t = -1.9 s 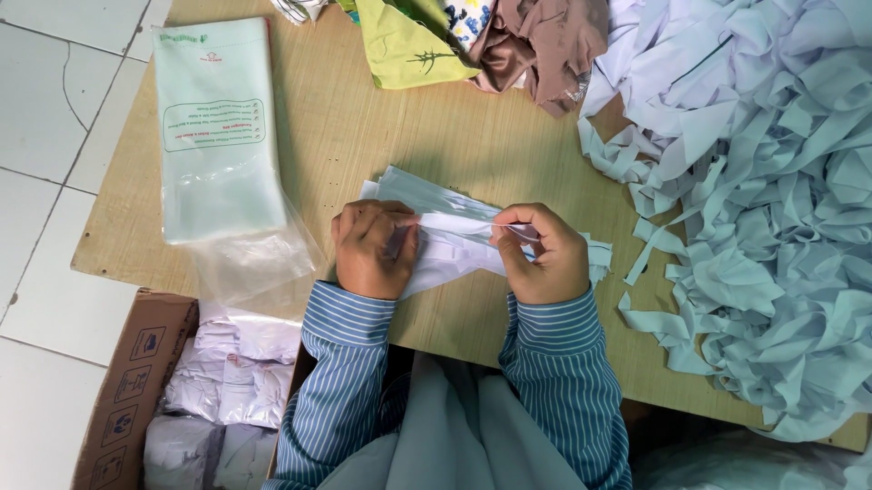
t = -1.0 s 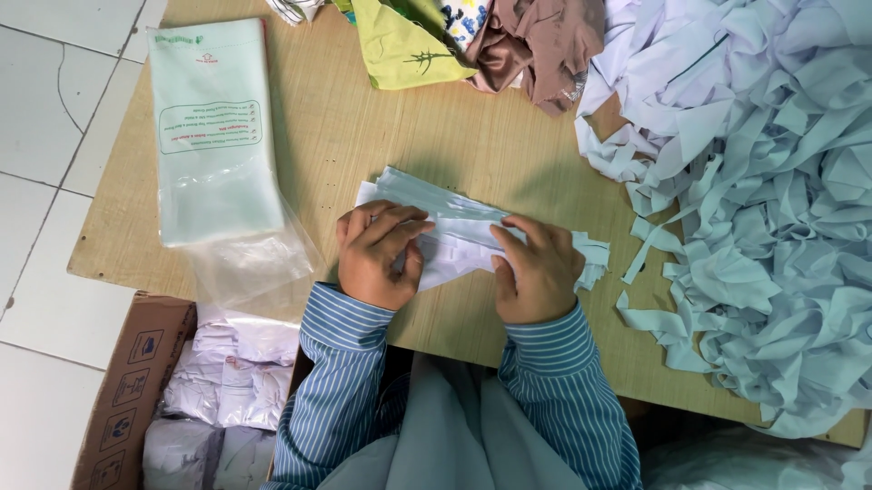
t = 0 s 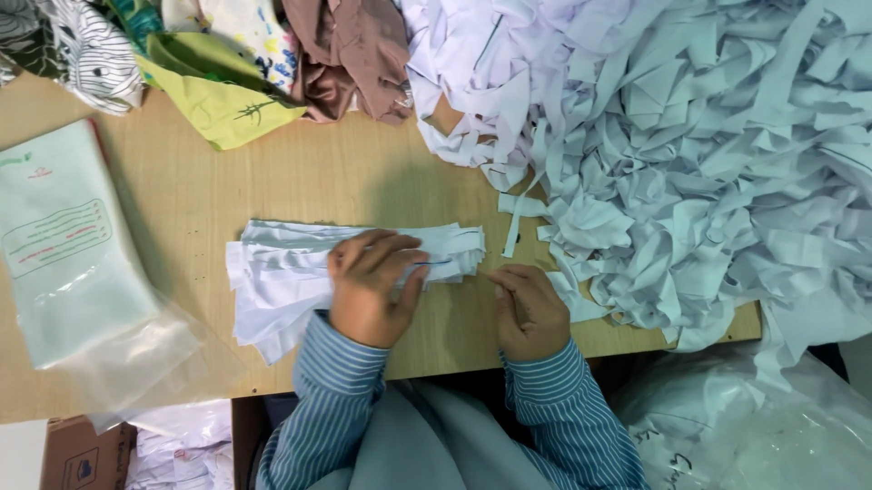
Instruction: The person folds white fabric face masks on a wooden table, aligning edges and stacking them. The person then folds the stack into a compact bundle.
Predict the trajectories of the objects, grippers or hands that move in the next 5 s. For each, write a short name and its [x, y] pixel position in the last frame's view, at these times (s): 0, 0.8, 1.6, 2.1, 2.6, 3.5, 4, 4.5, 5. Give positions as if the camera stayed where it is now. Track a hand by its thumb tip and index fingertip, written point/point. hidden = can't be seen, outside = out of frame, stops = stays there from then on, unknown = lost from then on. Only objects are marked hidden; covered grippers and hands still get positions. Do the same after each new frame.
long white fabric strip: [575, 294] [580, 267] [519, 273] [469, 314] [419, 279] [394, 235] [408, 239] [446, 239] [472, 240]
left hand: [425, 267]/[425, 259] [587, 242]/[583, 244] [505, 295]/[496, 294] [461, 312]/[451, 280] [357, 252]/[323, 231] [283, 243]/[269, 233] [450, 274]/[430, 242] [489, 295]/[461, 241] [491, 297]/[459, 233]
right hand: [500, 283]/[488, 273] [598, 272]/[590, 262] [559, 282]/[554, 278] [486, 324]/[479, 313] [491, 305]/[490, 284] [470, 221]/[484, 237] [472, 232]/[482, 234] [508, 229]/[508, 232] [513, 232]/[523, 245]

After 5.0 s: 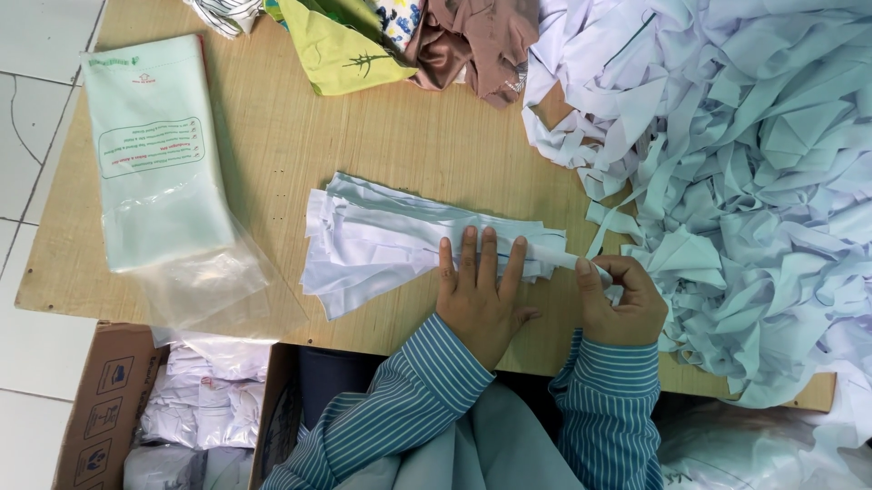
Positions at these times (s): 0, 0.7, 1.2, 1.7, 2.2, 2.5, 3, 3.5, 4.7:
long white fabric strip: [525, 250] [529, 254] [543, 260] [533, 273] [538, 268] [536, 268] [512, 266] [416, 252] [304, 234]
left hand: [536, 313]/[521, 243] [542, 310]/[513, 240] [547, 309]/[534, 245] [547, 307]/[521, 266] [546, 303]/[527, 258] [525, 282]/[518, 247] [508, 270]/[517, 284] [297, 237]/[304, 278] [214, 221]/[242, 242]
right hand: [582, 256]/[588, 271] [587, 266]/[580, 282] [560, 262]/[558, 269] [602, 264]/[589, 246] [583, 261]/[578, 243] [572, 270]/[567, 248] [570, 274]/[563, 248] [571, 271]/[563, 246] [545, 272]/[545, 256]

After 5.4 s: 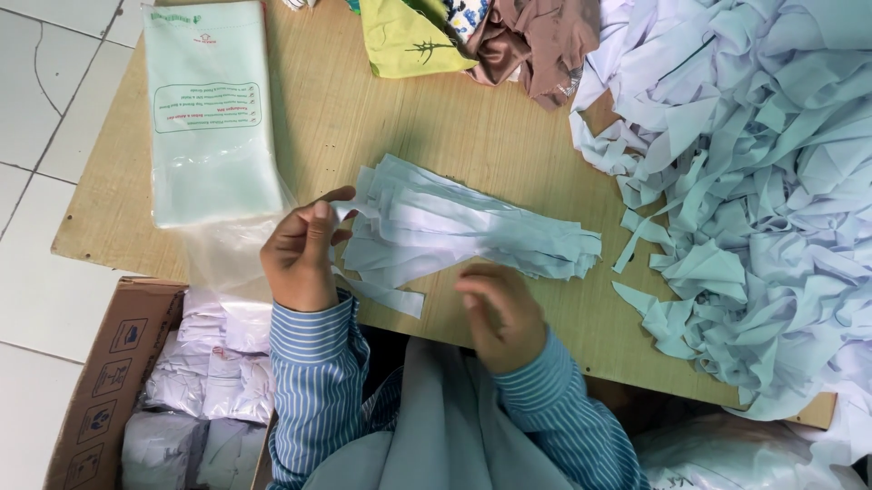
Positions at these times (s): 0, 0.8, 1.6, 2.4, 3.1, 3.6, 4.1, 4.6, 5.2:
long white fabric strip: [361, 215] [416, 246] [474, 231] [479, 240] [536, 253] [560, 259] [519, 255] hidden hidden
left hand: [323, 201]/[341, 223] [345, 195]/[369, 215] [371, 216]/[373, 199] [361, 194]/[360, 202] [535, 303]/[540, 259] [537, 305]/[545, 258] [541, 293]/[532, 255] [431, 260]/[424, 245] [384, 208]/[331, 174]
right hand: [472, 292]/[458, 283] [497, 293]/[487, 282] [620, 266]/[626, 259] [610, 255]/[613, 251] [610, 256]/[617, 253] [646, 268]/[659, 262] [533, 253]/[542, 234] [544, 260]/[575, 234] [527, 264]/[548, 245]

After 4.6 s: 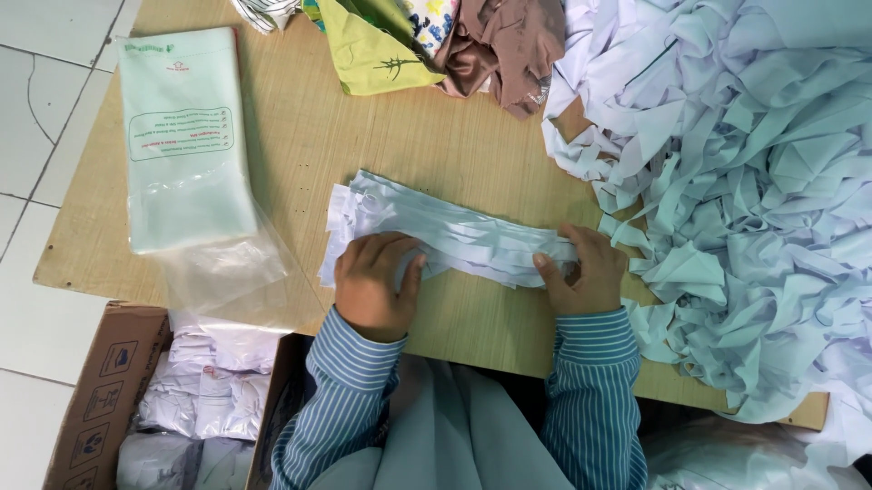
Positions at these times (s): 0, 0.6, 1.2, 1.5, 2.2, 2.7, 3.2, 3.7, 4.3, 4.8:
stack of white fabric pieces: [447, 238] [441, 237] [443, 238] [458, 238] [456, 225] [458, 222] [456, 216] [458, 219] [465, 246] [459, 229]
left hand: [423, 260]/[415, 245] [376, 211]/[322, 180] [377, 191]/[367, 167] [441, 160]/[439, 134] [414, 271]/[448, 249] [471, 309]/[491, 296] [484, 311]/[478, 267] [431, 298]/[454, 249] [476, 339]/[484, 312] [480, 297]/[450, 237]
right hand: [536, 255]/[565, 228] [520, 260]/[540, 241] [512, 280]/[522, 260] [505, 322]/[514, 290] [535, 305]/[530, 279] [528, 321]/[506, 285] [490, 308]/[479, 286] [492, 308]/[478, 277] [487, 362]/[482, 337] [493, 280]/[496, 252]

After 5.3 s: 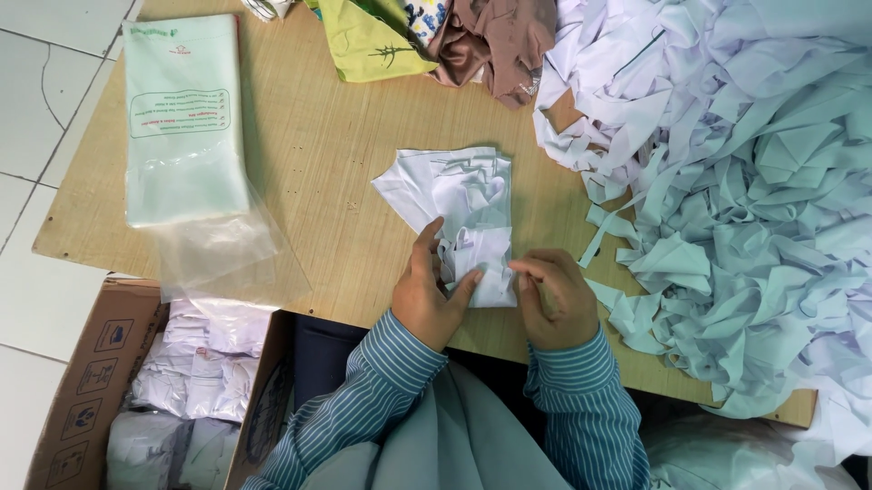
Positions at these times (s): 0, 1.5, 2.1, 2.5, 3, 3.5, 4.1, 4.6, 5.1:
stack of white fabric pieces: [466, 229] [473, 276] [471, 272] [480, 270] [482, 266] [484, 254] [481, 254] [473, 268] [478, 265]
left hand: [476, 276]/[435, 222] [430, 335]/[456, 297] [419, 237]/[405, 228] [437, 213]/[433, 199] [455, 293]/[450, 270] [479, 292]/[464, 267] [476, 277]/[479, 266] [481, 307]/[469, 286] [480, 296]/[467, 264]
right hand: [526, 274]/[513, 258] [495, 362]/[477, 348] [489, 359]/[479, 335] [488, 356]/[482, 327] [493, 332]/[490, 306] [501, 292]/[533, 249] [495, 298]/[480, 278] [494, 310]/[481, 286] [487, 296]/[480, 254]

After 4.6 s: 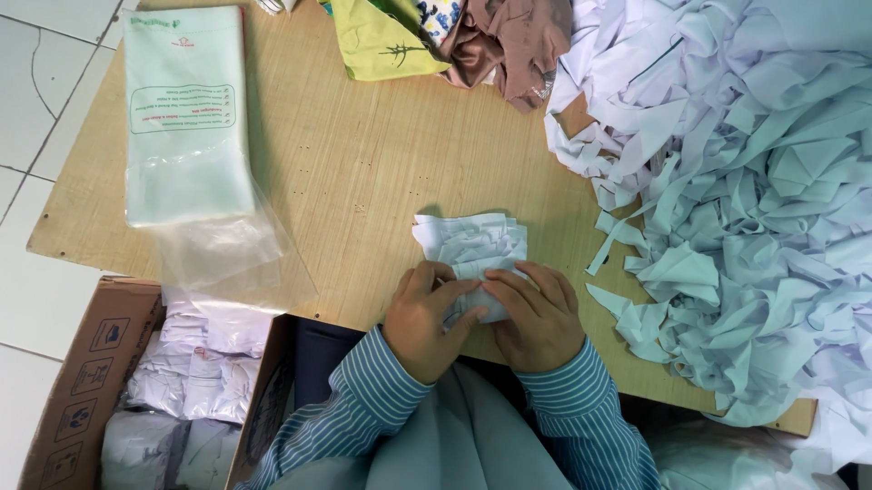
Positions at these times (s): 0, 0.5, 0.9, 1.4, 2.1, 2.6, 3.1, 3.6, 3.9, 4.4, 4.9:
stack of white fabric pieces: [477, 265] [482, 262] [475, 248] [478, 250] [452, 259] [438, 269] [450, 286] [457, 263] [470, 265] [488, 282] [492, 277]
left hand: [484, 305]/[472, 283] [484, 294]/[470, 261] [474, 245]/[444, 209] [451, 265]/[433, 252] [468, 278]/[436, 241] [447, 303]/[430, 244] [438, 319]/[450, 257] [443, 296]/[451, 239] [450, 299]/[458, 246] [475, 316]/[486, 264] [483, 307]/[492, 256]
right hand: [496, 308]/[484, 284] [490, 294]/[484, 251] [491, 245]/[484, 219] [490, 246]/[500, 235] [471, 273]/[488, 272] [445, 302]/[504, 219] [471, 268]/[468, 273] [514, 251]/[492, 216] [526, 263]/[523, 239] [545, 243]/[534, 222] [567, 240]/[572, 212]

